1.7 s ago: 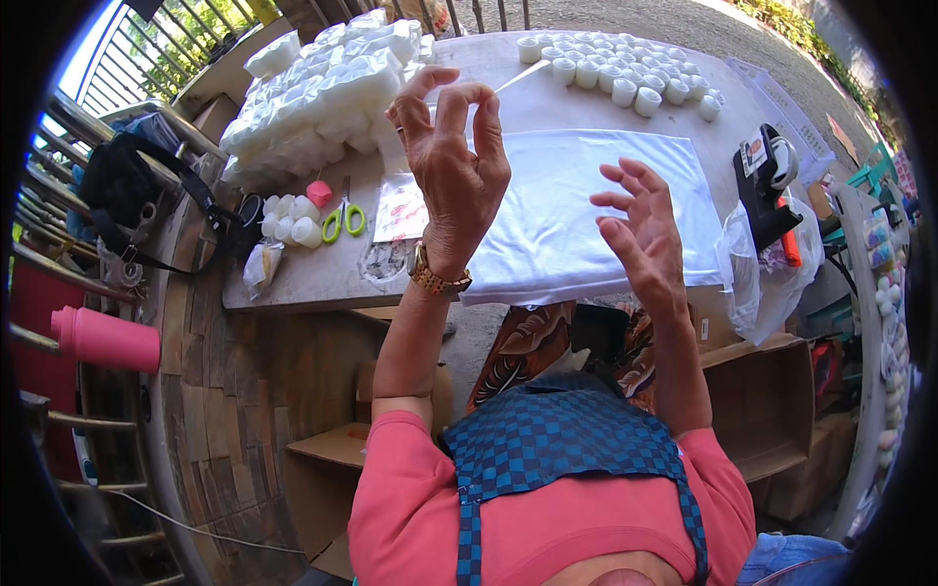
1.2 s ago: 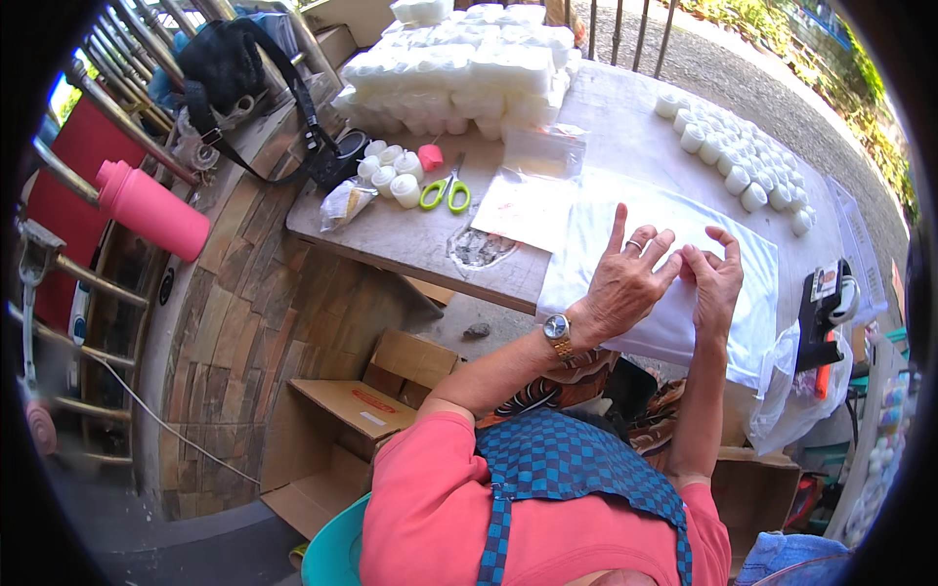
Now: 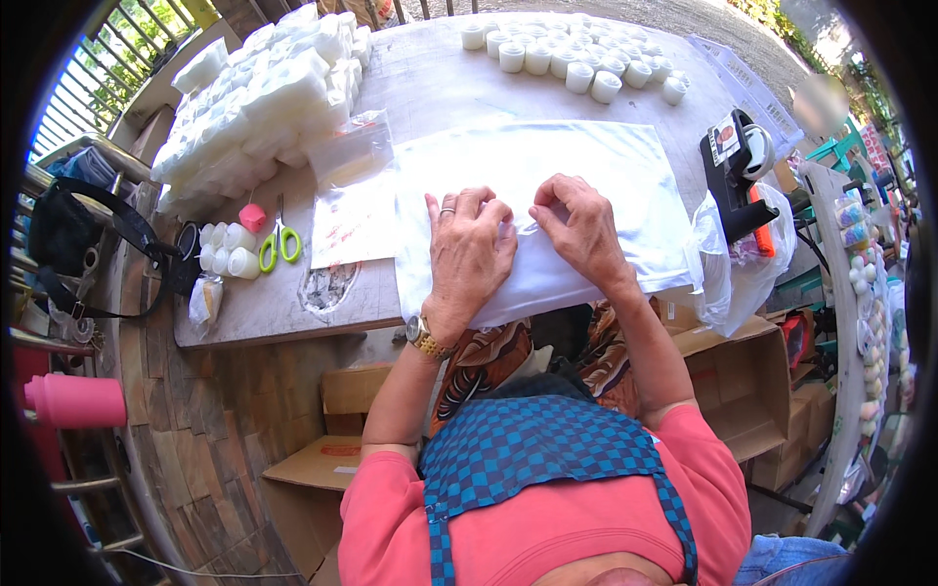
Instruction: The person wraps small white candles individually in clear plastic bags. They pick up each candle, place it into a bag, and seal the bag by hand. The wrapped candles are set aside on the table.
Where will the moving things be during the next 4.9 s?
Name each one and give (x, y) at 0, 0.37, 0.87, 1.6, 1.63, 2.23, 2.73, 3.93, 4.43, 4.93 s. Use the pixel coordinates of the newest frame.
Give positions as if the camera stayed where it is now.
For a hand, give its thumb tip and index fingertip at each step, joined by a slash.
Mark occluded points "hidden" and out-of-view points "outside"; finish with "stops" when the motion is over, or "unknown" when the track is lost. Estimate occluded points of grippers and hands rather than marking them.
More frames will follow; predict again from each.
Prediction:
clear plastic bag: (520, 198) (493, 173) (484, 172) (489, 165) (491, 150) (489, 163) (494, 168) (460, 154) (470, 153) (458, 140)
small white candle: (605, 86) (607, 86) (535, 226) (539, 197) (540, 195) (515, 187) (516, 179) hidden hidden hidden
small white candle: (579, 78) (579, 78) (579, 78) (579, 78) (579, 78) (579, 78) (570, 99) (510, 182) (507, 178) (475, 166)
left hand: (506, 224)/(501, 216) (505, 220)/(504, 205) (485, 223)/(487, 210) (495, 202)/(497, 184) (499, 201)/(501, 181) (494, 208)/(487, 164) (496, 205)/(493, 193) (489, 193)/(478, 178) (500, 204)/(491, 208) (478, 204)/(472, 209)
right hand: (535, 209)/(541, 204) (596, 79)/(614, 65) (503, 240)/(518, 201) (508, 219)/(521, 188) (507, 221)/(519, 188) (523, 174)/(540, 152) (568, 95)/(578, 79) (509, 184)/(512, 163) (502, 182)/(511, 162) (585, 86)/(569, 59)

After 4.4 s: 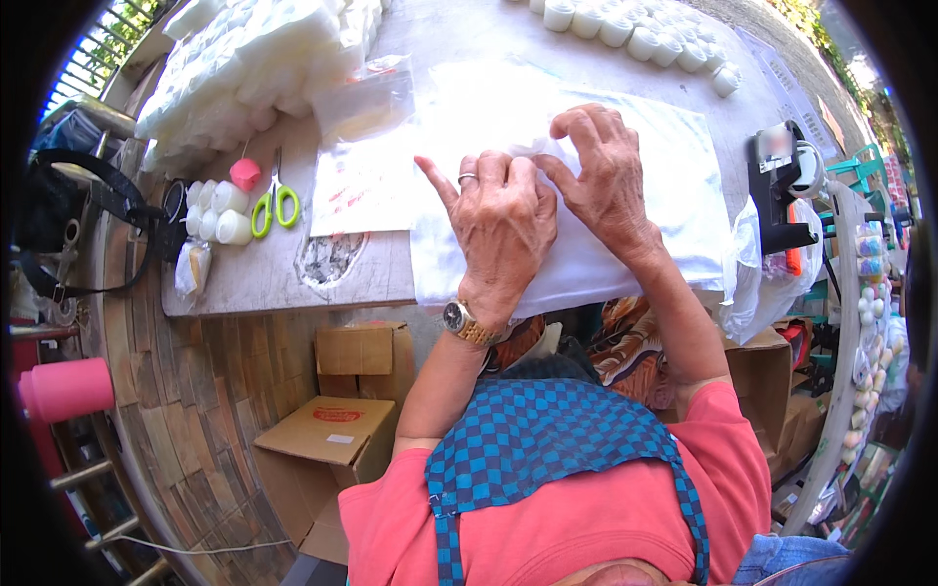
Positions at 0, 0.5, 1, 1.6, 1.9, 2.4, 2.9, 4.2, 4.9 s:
clear plastic bag: (506, 117) (492, 101) (499, 105) (495, 108) (492, 107) (499, 105) (484, 107) (489, 111) (506, 107)
small white candle: (545, 151) (510, 133) (518, 124) hidden hidden hidden hidden hidden hidden
small white candle: hidden hidden (657, 67) (547, 153) (548, 137) (547, 146) (546, 182) hidden hidden
left hand: (535, 179)/(524, 183) (509, 176)/(502, 181) (523, 169)/(519, 160) (522, 165)/(517, 162) (523, 166)/(516, 162) (527, 165)/(516, 146) (518, 145)/(510, 139) (565, 178)/(558, 156) (562, 190)/(558, 166)
right hand: (538, 155)/(552, 133) (637, 60)/(621, 28) (652, 66)/(665, 50) (555, 178)/(568, 154) (544, 159)/(567, 131) (543, 162)/(557, 124) (550, 198)/(552, 161) (522, 201)/(511, 184) (501, 312)/(469, 284)

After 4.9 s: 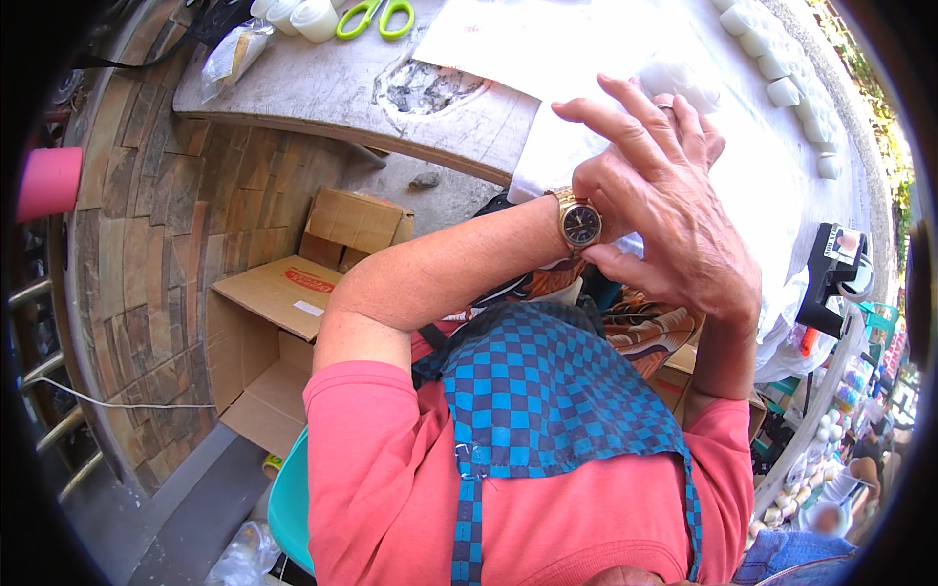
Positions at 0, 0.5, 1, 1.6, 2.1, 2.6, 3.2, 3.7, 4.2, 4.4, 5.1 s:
small white candle: (783, 92) (783, 92) (783, 92) (783, 92) (783, 92) (762, 80) (687, 153) (660, 106) hidden hidden hidden
small white candle: hidden hidden hidden hidden hidden hidden (798, 73) (798, 73) (773, 63) (776, 74) (710, 165)
left hand: (682, 162)/(691, 140) (680, 162)/(689, 128) (671, 144)/(681, 121) (693, 154)/(694, 125) (685, 140)/(683, 121) (644, 117)/(662, 99) (669, 127)/(671, 122) (658, 130)/(670, 121) (659, 137)/(670, 109) (676, 148)/(712, 95) (678, 125)/(696, 91)
right hand: (603, 238)/(598, 192) (611, 219)/(606, 206) (569, 204)/(549, 188) (585, 199)/(577, 172) (721, 188)/(756, 123) (772, 87)/(784, 72) (688, 169)/(720, 151) (664, 129)/(699, 117) (768, 50)/(782, 43) (764, 73)/(776, 59) (668, 161)/(697, 141)

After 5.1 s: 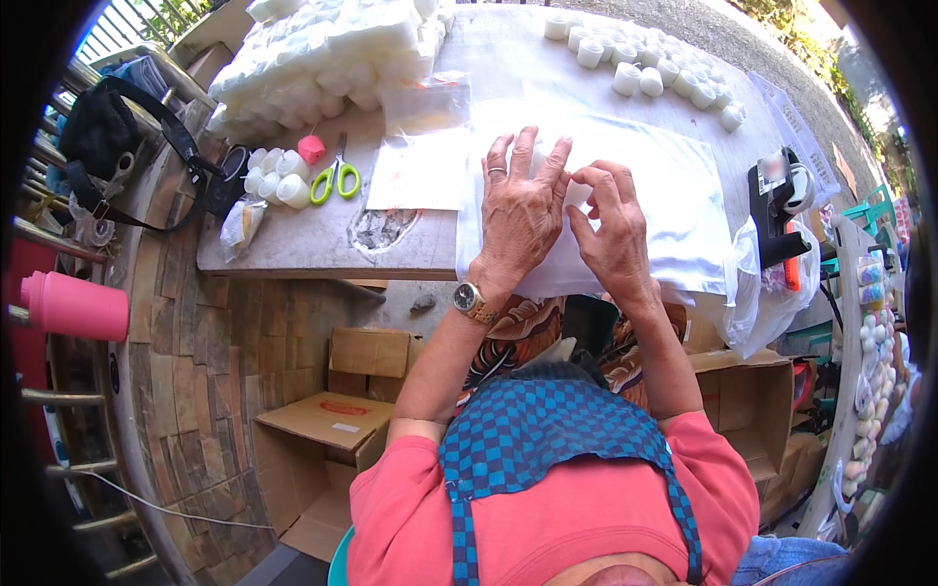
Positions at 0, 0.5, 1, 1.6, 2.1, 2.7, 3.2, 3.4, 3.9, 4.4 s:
clear plastic bag: (542, 139) (546, 135) (555, 138) (563, 142) (559, 151) (567, 154) (563, 156) (559, 165) (569, 171) (562, 160)
small white candle: (577, 193) (575, 165) (580, 165) hidden hidden hidden hidden hidden hidden hidden
left hand: (563, 175)/(565, 141) (564, 188)/(578, 155) (563, 177)/(572, 145) (572, 180)/(578, 151) (560, 178)/(556, 155) (561, 171)/(563, 147) (569, 171)/(565, 153) (565, 171)/(565, 148) (575, 179)/(577, 165) (573, 187)/(582, 166)
right hand: (572, 206)/(579, 179) (573, 169)/(587, 158) (582, 173)/(592, 156) (601, 164)/(600, 147) (583, 191)/(597, 176) (586, 157)/(588, 145) (565, 212)/(584, 181) (547, 240)/(563, 210) (564, 224)/(578, 204) (570, 198)/(589, 168)

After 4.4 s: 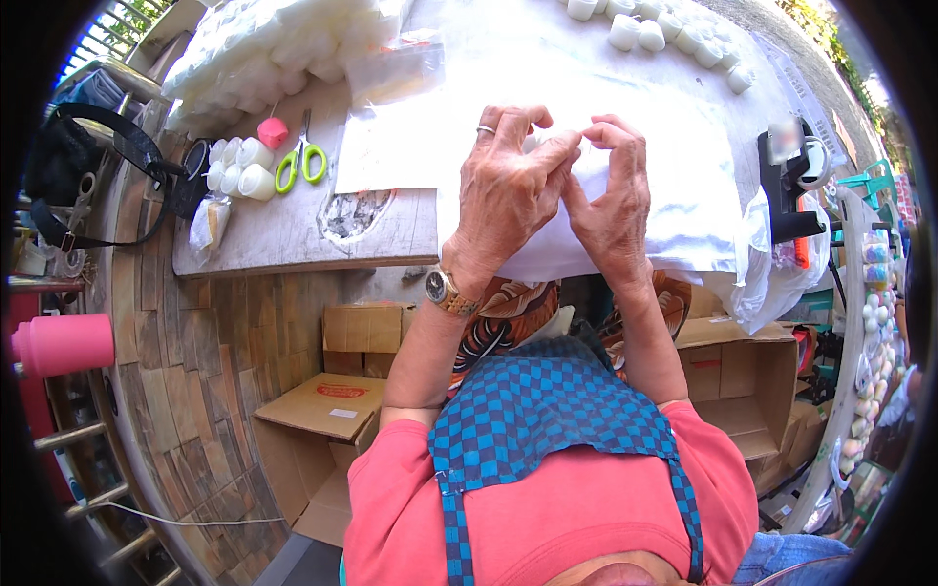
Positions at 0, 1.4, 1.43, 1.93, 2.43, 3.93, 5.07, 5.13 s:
clear plastic bag: (554, 125) (529, 127) (526, 123) (525, 117) (520, 121) (531, 162) stops
small white candle: (624, 32) (550, 177) (544, 169) (536, 143) (518, 141) hidden hidden hidden
left hand: (568, 156)/(578, 132) (535, 177)/(526, 172) (533, 173)/(525, 168) (533, 175)/(533, 156) (509, 179)/(507, 174) (518, 207)/(501, 204) (532, 195)/(490, 137) (526, 188)/(482, 154)
right hand: (565, 168)/(586, 134) (559, 212)/(566, 179) (558, 207)/(564, 175) (549, 171)/(560, 125) (536, 167)/(529, 127) (546, 195)/(544, 151) (569, 199)/(587, 197) (568, 190)/(587, 190)

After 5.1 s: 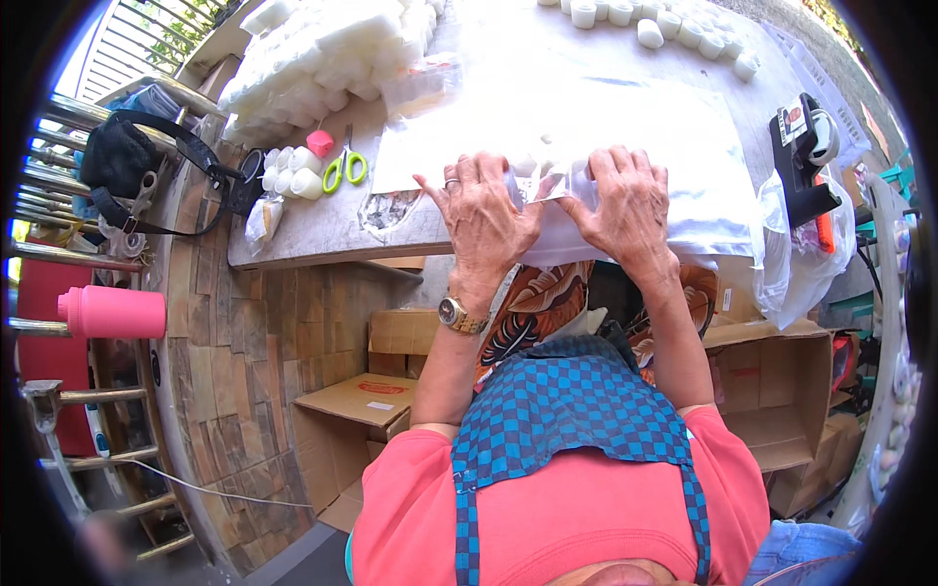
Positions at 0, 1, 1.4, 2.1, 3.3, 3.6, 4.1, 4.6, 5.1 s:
clear plastic bag: (542, 164) (617, 157) (632, 173) (605, 177) (597, 165) (604, 164) (604, 168) (601, 171) (604, 176)
left hand: (540, 184)/(499, 155) (597, 205)/(560, 149) (622, 216)/(590, 155) (611, 209)/(592, 146) (599, 207)/(549, 104) (599, 207)/(548, 118) (598, 212)/(558, 126) (604, 217)/(576, 130) (604, 216)/(604, 132)
right hand: (578, 183)/(597, 182) (607, 89)/(626, 114) (694, 178)/(671, 146) (614, 217)/(613, 184) (602, 203)/(609, 186) (630, 206)/(634, 150) (628, 199)/(640, 129) (615, 196)/(610, 150) (623, 218)/(623, 158)

